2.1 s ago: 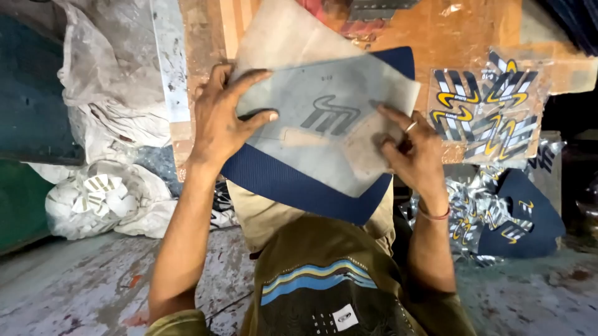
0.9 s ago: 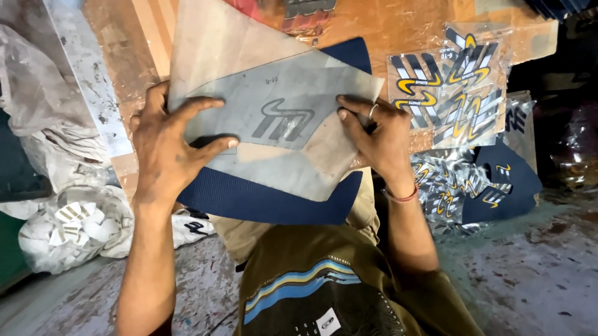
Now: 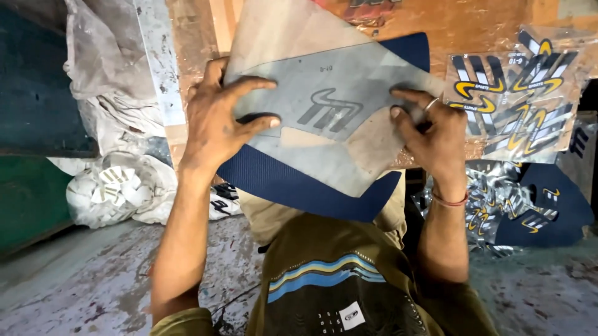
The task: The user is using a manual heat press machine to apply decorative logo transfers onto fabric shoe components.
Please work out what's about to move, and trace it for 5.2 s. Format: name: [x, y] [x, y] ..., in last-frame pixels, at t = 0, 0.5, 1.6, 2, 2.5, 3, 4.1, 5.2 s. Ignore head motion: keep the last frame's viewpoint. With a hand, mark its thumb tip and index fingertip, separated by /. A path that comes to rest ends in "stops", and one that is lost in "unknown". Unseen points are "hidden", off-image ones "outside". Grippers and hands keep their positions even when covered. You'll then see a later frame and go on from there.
left hand: [279, 129]/[269, 85] [278, 130]/[269, 86] [275, 126]/[268, 86] [279, 125]/[271, 82] [280, 125]/[270, 82] [279, 123]/[271, 80] [279, 124]/[271, 82] [278, 119]/[257, 73]
right hand: [397, 110]/[397, 92] [400, 107]/[401, 84] [394, 122]/[395, 90] [387, 110]/[397, 91] [384, 107]/[401, 86] [385, 106]/[404, 85] [395, 106]/[406, 85] [391, 101]/[402, 69]

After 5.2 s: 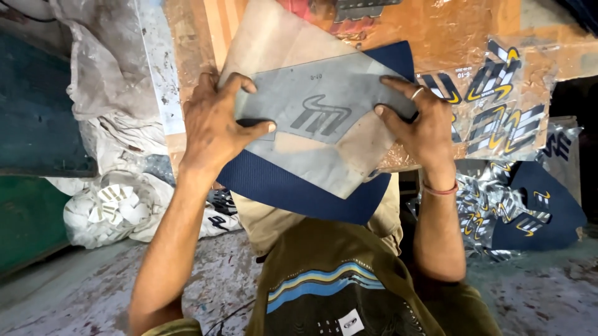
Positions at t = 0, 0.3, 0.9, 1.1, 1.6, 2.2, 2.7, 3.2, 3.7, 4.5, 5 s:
translucent logo template sheet: [310, 101] [310, 98] [313, 96] [335, 63] outside [330, 5] [335, 8] [334, 11] [343, 13] [360, 18] [366, 11]
navy fabric shoe upper: [294, 191] [295, 189] [293, 187] [318, 167] [350, 102] [351, 103] [356, 104] [357, 106] [358, 106] [366, 105] [363, 108]
left hand: [272, 129]/[249, 87] [270, 129]/[258, 86] [273, 124]/[251, 80] [292, 91]/[271, 41] [308, 34]/outside [310, 37]/outside [313, 37]/outside [315, 40]/outside [320, 41]/outside [320, 40]/outside [317, 42]/[292, 3]
right hand: [379, 108]/[387, 78] [379, 106]/[387, 78] [389, 98]/[392, 72] [411, 60]/[414, 30] outside outside outside outside outside outside outside

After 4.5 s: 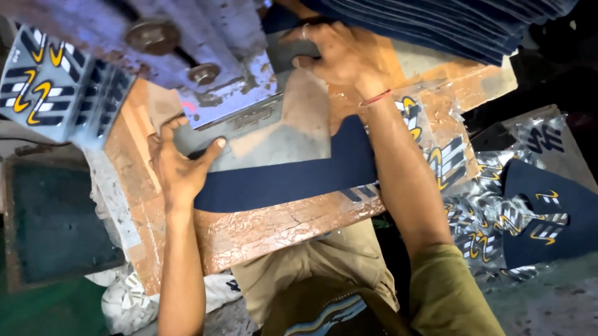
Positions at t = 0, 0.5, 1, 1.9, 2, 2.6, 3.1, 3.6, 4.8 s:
translucent logo template sheet: [250, 117] [254, 110] [256, 109] [258, 110] [259, 110] [249, 120] [242, 117] [239, 115] [196, 225]
navy fabric shoe upper: [280, 183] [279, 185] [281, 184] [283, 185] [283, 185] [283, 184] [281, 182] [281, 184] [217, 300]
left hand: [222, 144]/[185, 121] [220, 147]/[188, 126] [222, 146]/[191, 124] [224, 147]/[191, 125] [223, 146]/[191, 125] [219, 143]/[181, 123] [225, 143]/[184, 118] [224, 144]/[184, 120] [173, 255]/[139, 235]
right hand: [298, 67]/[287, 43] [294, 66]/[282, 45] [294, 67]/[283, 45] [295, 66]/[284, 45] [294, 66]/[283, 45] [291, 65]/[280, 43] [298, 60]/[286, 36] [309, 61]/[293, 38] [250, 201]/[244, 177]

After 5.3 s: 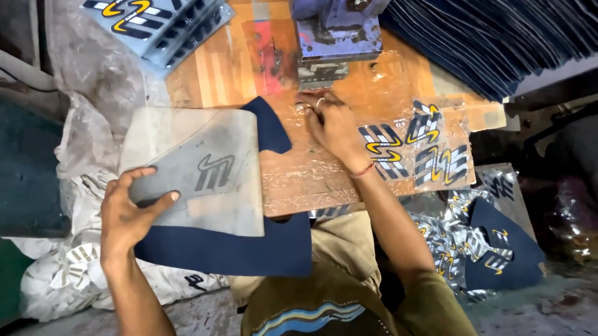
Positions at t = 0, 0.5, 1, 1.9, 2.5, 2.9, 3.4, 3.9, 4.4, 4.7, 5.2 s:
translucent logo template sheet: [198, 171] [193, 170] [191, 168] [152, 164] [39, 148] [176, 183] [198, 166] [185, 172] [202, 160] [216, 107] [215, 95]
navy fabric shoe upper: [229, 250] [227, 251] [224, 248] [200, 270] [185, 171] [242, 206] [231, 224] [219, 194] stops
scrap of brown tape: hidden hidden hidden [345, 173] [353, 184] [345, 187] [345, 181] [344, 182] [341, 176] stops
left hand: [176, 197]/[149, 171] [174, 197]/[146, 173] [175, 199]/[144, 176] [149, 219]/[114, 199] [65, 194]/[3, 180] [164, 230]/[140, 216] [186, 199]/[160, 181] [170, 169]/[150, 144] [216, 158]/[184, 118] [227, 107]/[202, 67] [219, 102]/[190, 70]
right hand: [312, 110]/[301, 95] [307, 112]/[306, 107] [301, 114]/[300, 97] [367, 159]/[351, 168] [353, 166]/[355, 176] [344, 172]/[352, 180] [343, 172]/[355, 173] [342, 171]/[350, 168] [342, 167]/[344, 161] stops

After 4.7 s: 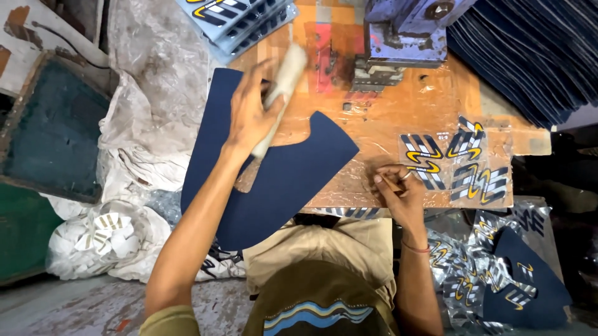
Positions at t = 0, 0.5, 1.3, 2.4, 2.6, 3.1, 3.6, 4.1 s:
left hand: [286, 101]/[275, 60] [282, 95]/[264, 61] [353, 239]/[330, 168] [335, 232]/[338, 227] [260, 221]/[265, 207] [131, 223]/[129, 220] [154, 240]/[151, 237] [164, 240]/[157, 241]
right hand: [378, 178]/[381, 173] [377, 180]/[381, 175] [356, 244]/[328, 188] [347, 122]/[356, 111] [339, 110]/[349, 111] [352, 121]/[353, 110] [379, 111]/[375, 115] [358, 111]/[355, 106]

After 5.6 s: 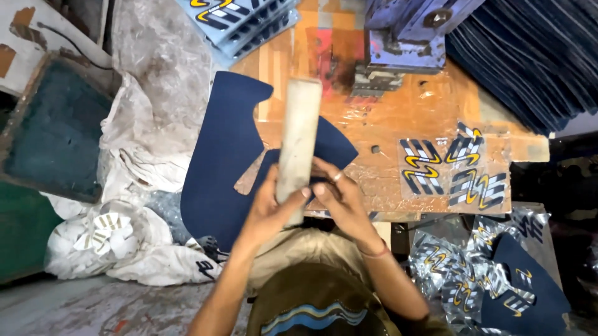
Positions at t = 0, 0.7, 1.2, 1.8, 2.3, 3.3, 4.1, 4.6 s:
translucent logo template sheet: [298, 149] [310, 182] [232, 180] [220, 167] [268, 163] [277, 162] stops
navy fabric shoe upper: [248, 187] [248, 187] [248, 187] [268, 211] [263, 237] [268, 230] [266, 222] [268, 227]
left hand: [306, 193]/[298, 169] [316, 209]/[299, 176] [205, 215]/[192, 205] [189, 205]/[164, 195] [229, 170]/[198, 140] [234, 187]/[247, 171] [247, 188]/[233, 142] [248, 189]/[235, 142]
right hand: [312, 189]/[309, 159] [319, 200]/[328, 170] [292, 152]/[299, 126] [269, 134]/[276, 114] [327, 181]/[345, 175] [324, 173]/[323, 154] [326, 177]/[331, 152] [334, 170]/[336, 155]

